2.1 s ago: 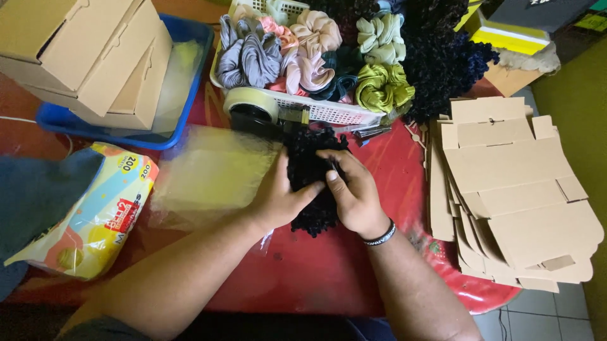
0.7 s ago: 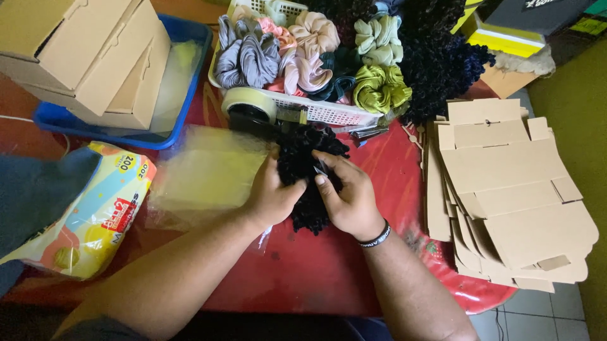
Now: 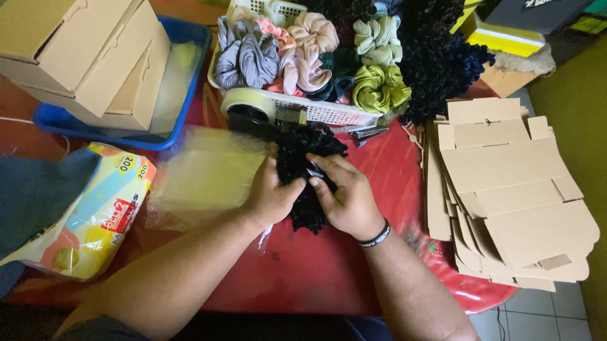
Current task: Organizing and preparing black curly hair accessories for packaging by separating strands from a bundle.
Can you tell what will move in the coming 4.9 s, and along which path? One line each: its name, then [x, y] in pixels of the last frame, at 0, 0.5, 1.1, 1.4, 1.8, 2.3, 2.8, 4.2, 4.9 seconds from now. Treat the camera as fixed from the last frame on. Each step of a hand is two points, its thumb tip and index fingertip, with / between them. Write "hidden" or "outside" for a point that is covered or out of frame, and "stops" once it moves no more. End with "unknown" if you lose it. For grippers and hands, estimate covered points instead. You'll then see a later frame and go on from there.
small metal thread snips: [320, 173] [321, 169] [323, 171] [323, 172] [322, 173] [336, 175] [346, 175] [318, 176] [344, 167]
left hand: [307, 177]/[298, 154] [310, 176]/[301, 154] [310, 176]/[300, 154] [311, 175]/[300, 153] [311, 177]/[302, 154] [312, 178]/[303, 151] [309, 178]/[300, 155] [306, 172]/[295, 151] [298, 163]/[285, 149]
right hand: [314, 175]/[309, 157] [319, 170]/[312, 158] [316, 172]/[313, 160] [317, 172]/[312, 160] [315, 175]/[313, 160] [317, 176]/[319, 160] [328, 166]/[327, 163] [311, 188]/[309, 161] [329, 165]/[331, 152]

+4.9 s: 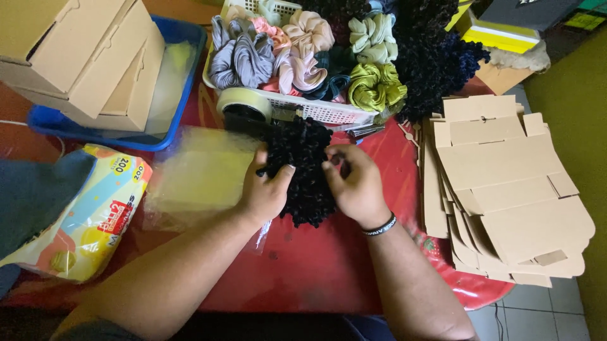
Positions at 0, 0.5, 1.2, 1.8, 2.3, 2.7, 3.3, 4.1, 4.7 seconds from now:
small metal thread snips: [340, 166] [320, 168] [348, 164] [336, 170] [344, 166] [317, 183] [340, 164] [329, 179] [337, 172]
left hand: [294, 162]/[282, 149] [295, 162]/[283, 152] [294, 161]/[284, 150] [292, 157]/[279, 151] [289, 158]/[278, 152] [289, 156]/[277, 151] [282, 157]/[283, 143] [288, 159]/[291, 164] [278, 168]/[279, 164]
right hand: [326, 163]/[327, 151] [317, 174]/[315, 148] [342, 159]/[336, 143] [327, 170]/[323, 157] [335, 162]/[334, 148] [310, 186]/[303, 173] [318, 169]/[325, 152] [322, 183]/[317, 150] [322, 175]/[325, 153]

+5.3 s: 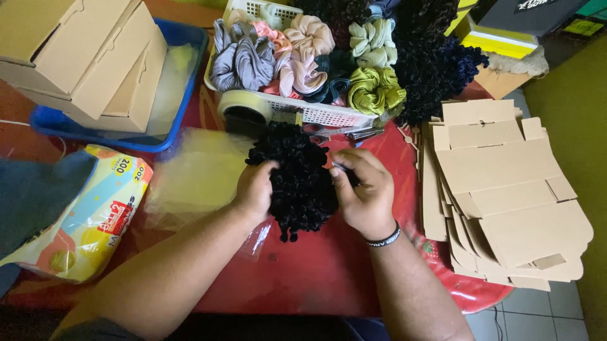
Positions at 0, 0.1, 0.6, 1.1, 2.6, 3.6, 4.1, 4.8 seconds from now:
small metal thread snips: [344, 172] [345, 173] [346, 173] [321, 178] [320, 178] [340, 164] [340, 167] [342, 170]
left hand: [274, 170]/[278, 173] [274, 169]/[278, 172] [276, 169]/[280, 171] [281, 166]/[281, 160] [301, 170]/[298, 156] [291, 165]/[288, 152] stops
right hand: [335, 166]/[333, 157] [334, 166]/[334, 156] [333, 167]/[334, 156] [311, 180]/[309, 168] [311, 181]/[311, 170] [331, 162]/[326, 153] [330, 162]/[323, 155] [331, 165]/[326, 158]

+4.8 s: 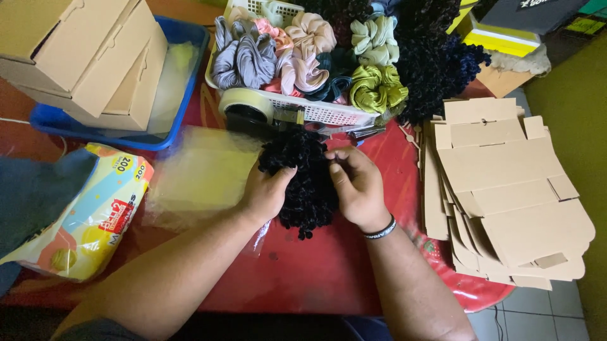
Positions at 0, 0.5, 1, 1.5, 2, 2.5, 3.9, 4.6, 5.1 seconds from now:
small metal thread snips: [344, 169] [341, 173] [347, 166] [343, 163] [321, 172] stops
right hand: [333, 164]/[328, 157] [324, 166]/[326, 167] [335, 163]/[337, 146] [340, 166]/[345, 128] [318, 179]/[319, 154] [317, 174]/[320, 159] [317, 176]/[315, 165] [314, 179]/[315, 165] [315, 181]/[315, 166]

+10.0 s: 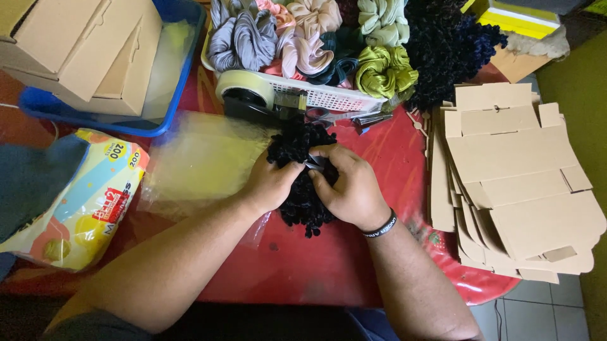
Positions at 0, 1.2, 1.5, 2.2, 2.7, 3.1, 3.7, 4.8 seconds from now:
small metal thread snips: [317, 165] [317, 165] [318, 163] [322, 162] [322, 164] [323, 165] [335, 168] [338, 159]
left hand: [305, 158]/[306, 145] [304, 159]/[303, 147] [304, 158]/[303, 144] [305, 155]/[303, 139] [295, 148]/[296, 136] [295, 151]/[295, 137] [310, 165]/[310, 143] [315, 162]/[310, 150]
right hand: [313, 171]/[312, 154] [313, 170]/[312, 153] [314, 170]/[314, 152] [315, 168]/[317, 148] [315, 169]/[316, 151] [316, 170]/[316, 151] [319, 168]/[319, 152] [335, 159]/[325, 131]

